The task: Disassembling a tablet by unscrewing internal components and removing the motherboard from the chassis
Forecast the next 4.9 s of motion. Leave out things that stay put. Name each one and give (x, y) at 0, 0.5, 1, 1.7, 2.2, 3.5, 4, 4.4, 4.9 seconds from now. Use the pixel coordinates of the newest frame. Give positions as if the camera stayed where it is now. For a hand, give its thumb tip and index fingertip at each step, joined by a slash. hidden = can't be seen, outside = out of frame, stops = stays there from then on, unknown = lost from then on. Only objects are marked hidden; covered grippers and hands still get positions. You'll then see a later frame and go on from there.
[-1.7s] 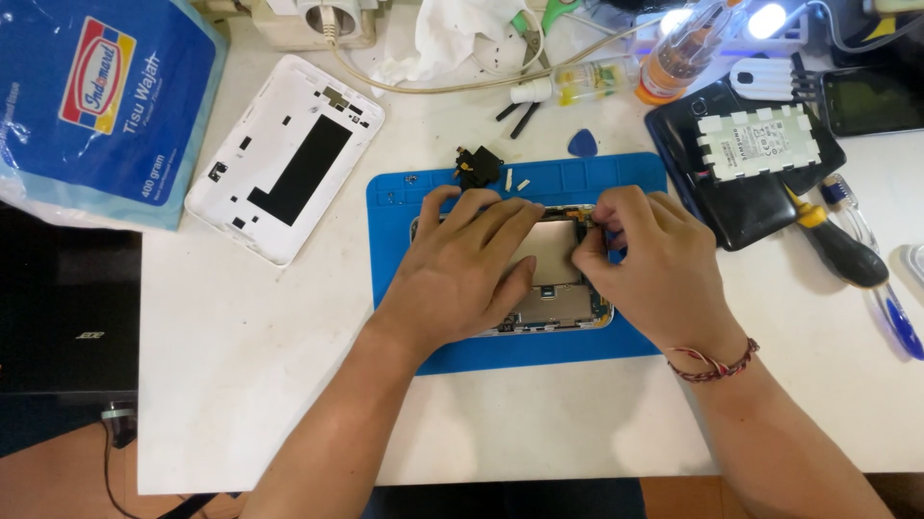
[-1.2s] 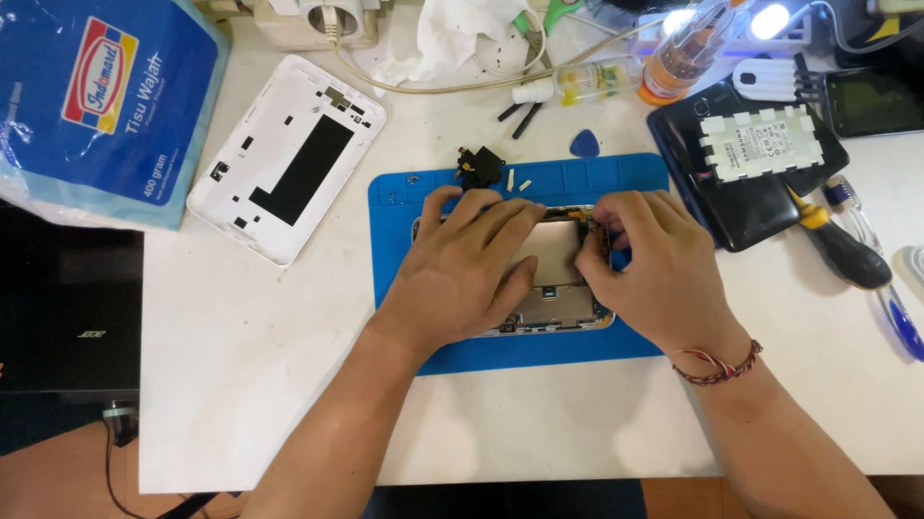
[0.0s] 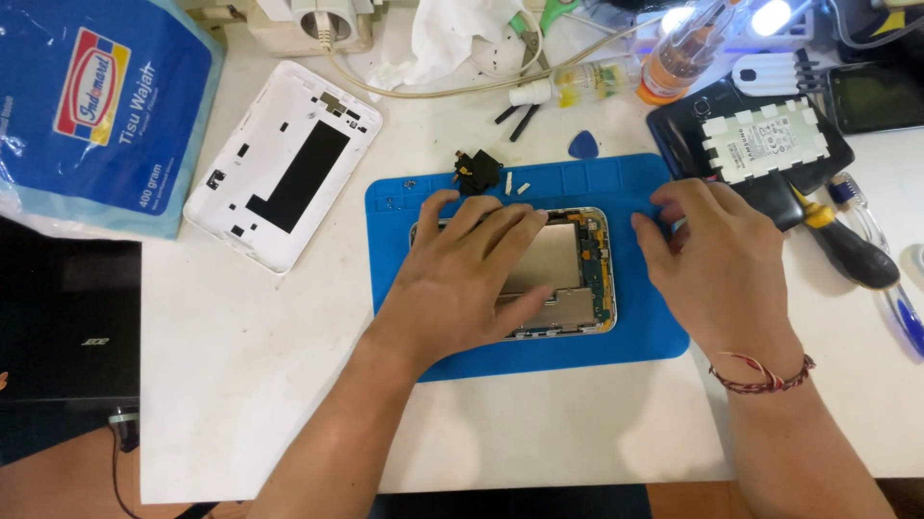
silver precision screwdriver: hidden (654, 228) (647, 206) (626, 190) (617, 198) stops
left hand: (552, 289)/(541, 219) (554, 346)/(555, 223) (552, 344)/(554, 231) unknown
right hand: (643, 215)/(655, 203) (659, 240)/(670, 215) (655, 205)/(647, 198) (629, 184)/(646, 174) (615, 191)/(624, 191) (606, 200)/(620, 176) (627, 191)/(624, 166) (622, 198)/(622, 164) (616, 191)/(629, 160)

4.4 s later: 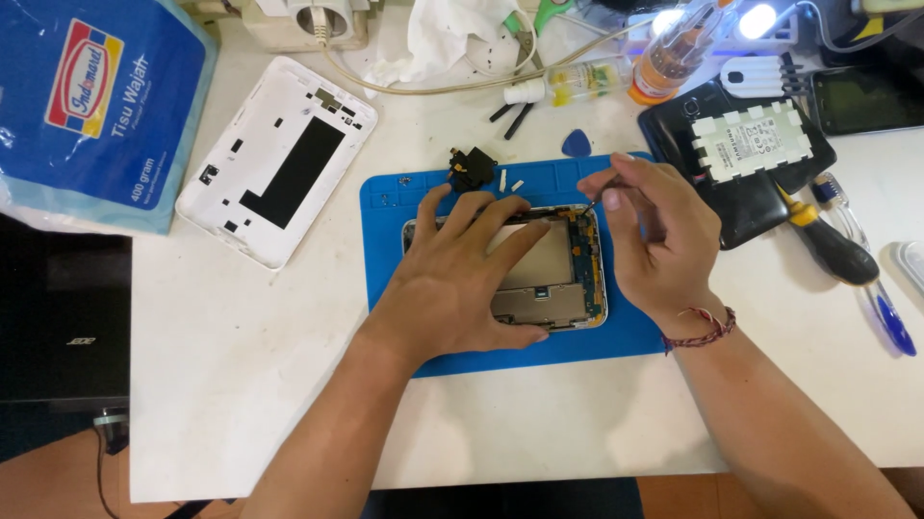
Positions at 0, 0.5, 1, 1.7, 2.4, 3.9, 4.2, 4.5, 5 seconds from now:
right hand: (615, 195)/(615, 161) (608, 188)/(621, 157) (618, 188)/(623, 152) (628, 179)/(636, 146) (632, 179)/(638, 147) (619, 185)/(629, 158) (639, 180)/(648, 142) stops

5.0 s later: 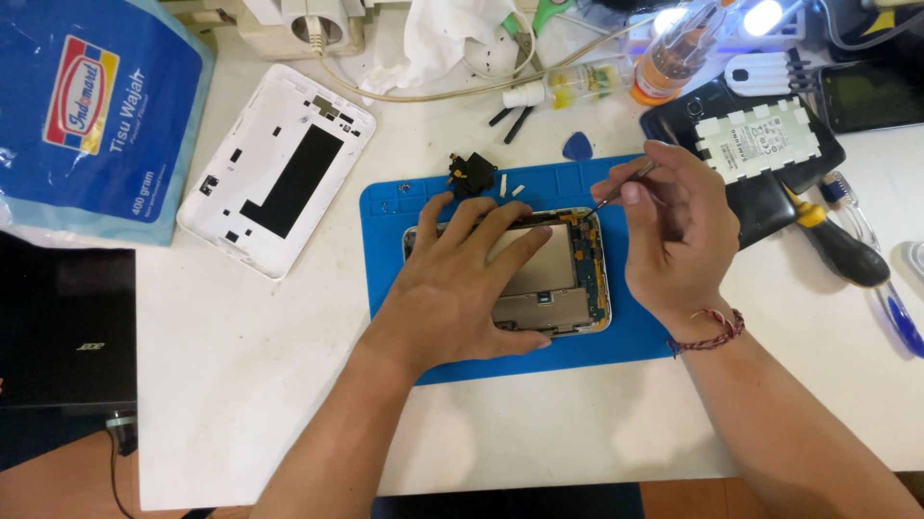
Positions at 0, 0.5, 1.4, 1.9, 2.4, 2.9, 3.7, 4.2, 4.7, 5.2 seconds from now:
silver precision screwdriver: (619, 190) (612, 197) (609, 196) (611, 195) (622, 189) (648, 191) (640, 194) (640, 192) (646, 196) (646, 212)
left hand: (549, 341)/(545, 233) (548, 339)/(547, 234) (547, 342)/(546, 235) (549, 341)/(545, 235) (545, 297)/(550, 241) (586, 229)/(588, 202) (395, 209)/(402, 209) (368, 207)/(384, 197) (539, 226)/(543, 217) (574, 340)/(558, 232)
right hand: (638, 182)/(645, 150) (605, 197)/(625, 172) (619, 192)/(634, 160) (621, 191)/(635, 158) (640, 183)/(654, 150) (659, 186)/(692, 151) (662, 191)/(695, 150) (656, 189)/(689, 149) (651, 186)/(691, 149) (657, 196)/(668, 200)

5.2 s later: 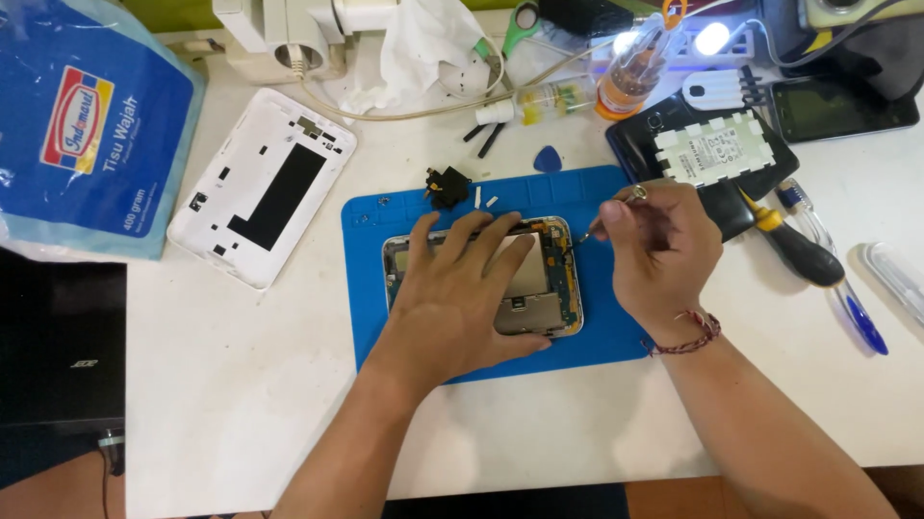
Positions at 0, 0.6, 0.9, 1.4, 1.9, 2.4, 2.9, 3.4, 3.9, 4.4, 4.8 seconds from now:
silver precision screwdriver: (606, 218) (623, 210) (622, 211) (622, 211) (625, 207) (628, 208) (625, 207) (625, 206) (625, 206) (621, 209) (609, 219)
left hand: (547, 342)/(527, 239) (559, 322)/(547, 247) (587, 306)/(555, 236) (591, 304)/(555, 229) (589, 309)/(561, 232) (584, 302)/(543, 241) (583, 302)/(560, 234) (581, 302)/(551, 231) (583, 297)/(538, 214) (583, 301)/(548, 248) (586, 318)/(545, 248)
right hand: (614, 202)/(627, 206) (645, 183)/(633, 190) (641, 187)/(628, 187) (643, 187)/(629, 187) (645, 186)/(632, 184) (651, 183)/(635, 186) (645, 185)/(631, 185) (645, 184)/(631, 187) (643, 183)/(631, 186) (643, 184)/(626, 192) (623, 194)/(614, 212)

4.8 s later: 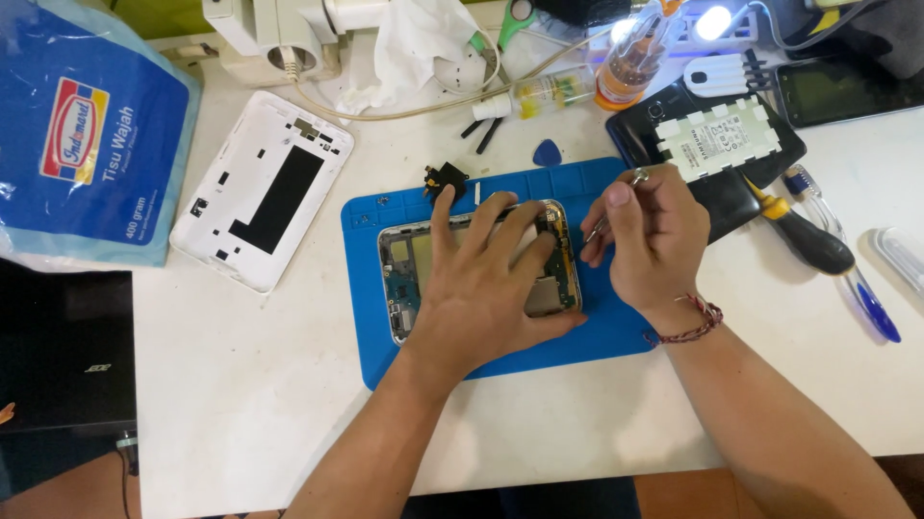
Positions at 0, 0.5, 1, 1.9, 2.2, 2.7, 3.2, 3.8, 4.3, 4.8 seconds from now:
left hand: (588, 314)/(545, 244) (590, 329)/(547, 275) (592, 330)/(564, 262) (590, 330)/(564, 262) (591, 329)/(564, 261) (588, 330)/(561, 256) (588, 330)/(557, 257) (595, 330)/(544, 259) (553, 284)/(537, 266) (483, 242)/(519, 245)

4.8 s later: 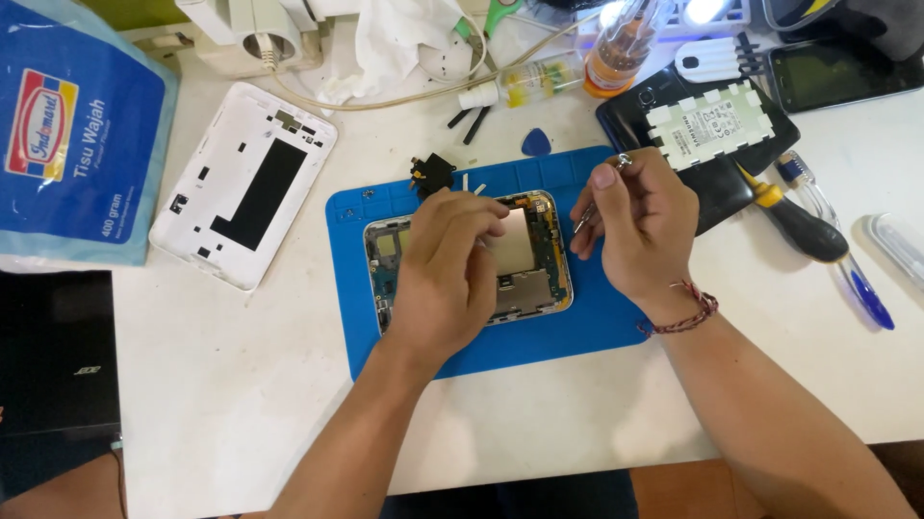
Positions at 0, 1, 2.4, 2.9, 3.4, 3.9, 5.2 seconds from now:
silver precision screwdriver: (593, 203) (589, 190) (594, 212) (630, 203) (615, 182) (586, 191) (603, 240)
left hand: (468, 234)/(505, 237) (346, 202)/(344, 217) (364, 207)/(361, 229) (402, 228)/(396, 237) (419, 234)/(402, 229) (418, 231)/(404, 226) (422, 237)/(402, 246)
right hand: (612, 167)/(599, 188) (583, 183)/(583, 231) (573, 218)/(602, 233) (678, 183)/(606, 212) (606, 176)/(589, 191) (578, 182)/(571, 199) (587, 240)/(609, 241)

